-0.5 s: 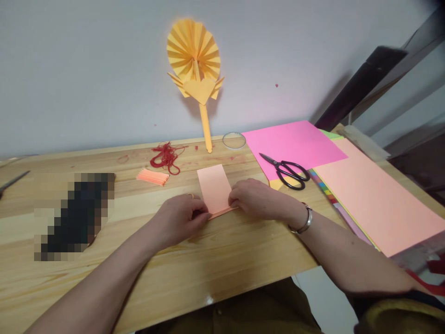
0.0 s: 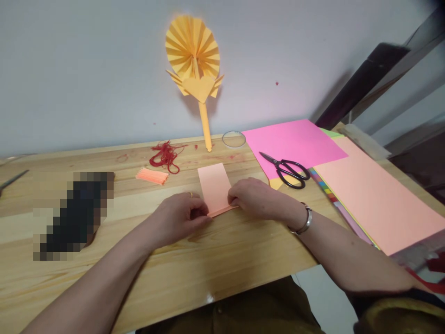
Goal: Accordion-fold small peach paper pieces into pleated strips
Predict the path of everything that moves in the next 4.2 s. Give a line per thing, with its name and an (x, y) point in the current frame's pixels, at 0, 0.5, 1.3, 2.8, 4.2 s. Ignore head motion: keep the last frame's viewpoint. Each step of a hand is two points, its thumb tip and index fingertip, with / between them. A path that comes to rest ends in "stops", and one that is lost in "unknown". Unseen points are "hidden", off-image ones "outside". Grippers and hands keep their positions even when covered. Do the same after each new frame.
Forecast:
left hand: (207, 216)/(202, 222) (209, 214)/(208, 217) (208, 209)/(204, 218) (208, 209)/(204, 217) (216, 211)/(221, 209)

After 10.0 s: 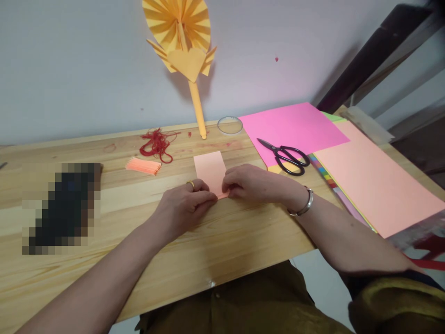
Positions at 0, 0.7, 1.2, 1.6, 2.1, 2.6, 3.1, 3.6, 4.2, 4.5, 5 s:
left hand: (212, 200)/(215, 201) (204, 203)/(217, 202) (198, 189)/(209, 182) (206, 192)/(209, 196) (208, 192)/(209, 197) (209, 193)/(208, 196) (207, 192)/(209, 197) (212, 197)/(209, 198) (212, 197)/(207, 198) (213, 197)/(208, 197) (213, 197)/(224, 196)
right hand: (233, 190)/(227, 195) (224, 191)/(223, 197) (225, 191)/(224, 198) (224, 191)/(223, 197) (224, 191)/(222, 197) (220, 196)/(217, 197) (222, 195)/(218, 199) (222, 195)/(218, 198) (221, 193)/(221, 186) (226, 193)/(233, 177) (230, 194)/(239, 176)

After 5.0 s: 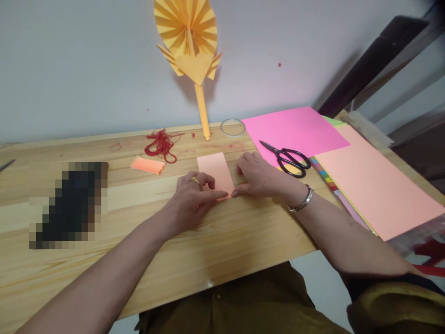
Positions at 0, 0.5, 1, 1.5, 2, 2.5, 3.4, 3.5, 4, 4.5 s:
left hand: (216, 196)/(226, 196) (211, 202)/(214, 206) (209, 202)/(210, 206) (206, 196)/(210, 203) (204, 199)/(210, 203) (204, 199)/(210, 202) (209, 197)/(210, 201) (208, 197)/(210, 201) stops
right hand: (232, 195)/(242, 177) (233, 195)/(239, 178) (218, 199)/(221, 182) (217, 201)/(222, 178) (214, 202)/(224, 174) (214, 202)/(223, 175) (217, 201)/(222, 177) (216, 200)/(222, 177) (224, 197)/(227, 179) (228, 197)/(231, 177)

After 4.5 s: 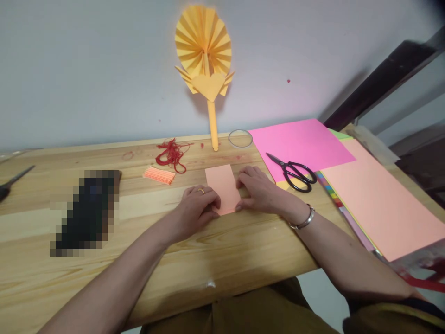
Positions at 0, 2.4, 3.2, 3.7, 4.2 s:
small peach paper piece: (223, 189) (219, 187) (224, 183) (222, 206) (220, 201)
left hand: (215, 211)/(218, 210) (236, 210)/(239, 213) (236, 196)/(233, 201) (212, 246)/(227, 237) (211, 227)/(218, 223)
right hand: (236, 209)/(240, 189) (282, 247)/(279, 230) (236, 213)/(234, 209) (252, 240)/(236, 225) (248, 220)/(241, 225)

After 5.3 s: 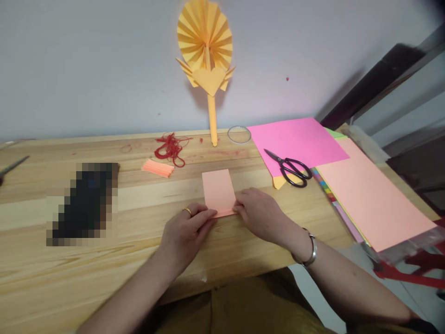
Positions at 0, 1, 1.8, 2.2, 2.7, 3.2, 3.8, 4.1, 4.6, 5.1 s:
left hand: (212, 218)/(216, 213) (211, 217)/(216, 212) (211, 215)/(216, 212) (208, 217)/(218, 212) (207, 219)/(220, 213) (207, 219)/(219, 214) (210, 219)/(220, 218) (212, 218)/(217, 219) (209, 225)/(218, 219) (204, 227)/(217, 216)
right hand: (237, 206)/(238, 213) (235, 209)/(232, 211) (234, 208)/(232, 212) (235, 208)/(233, 212) (236, 208)/(233, 212) (237, 208)/(233, 212) (237, 208)/(233, 212) (236, 208)/(233, 212) (253, 210)/(234, 199) (230, 236)/(218, 213)

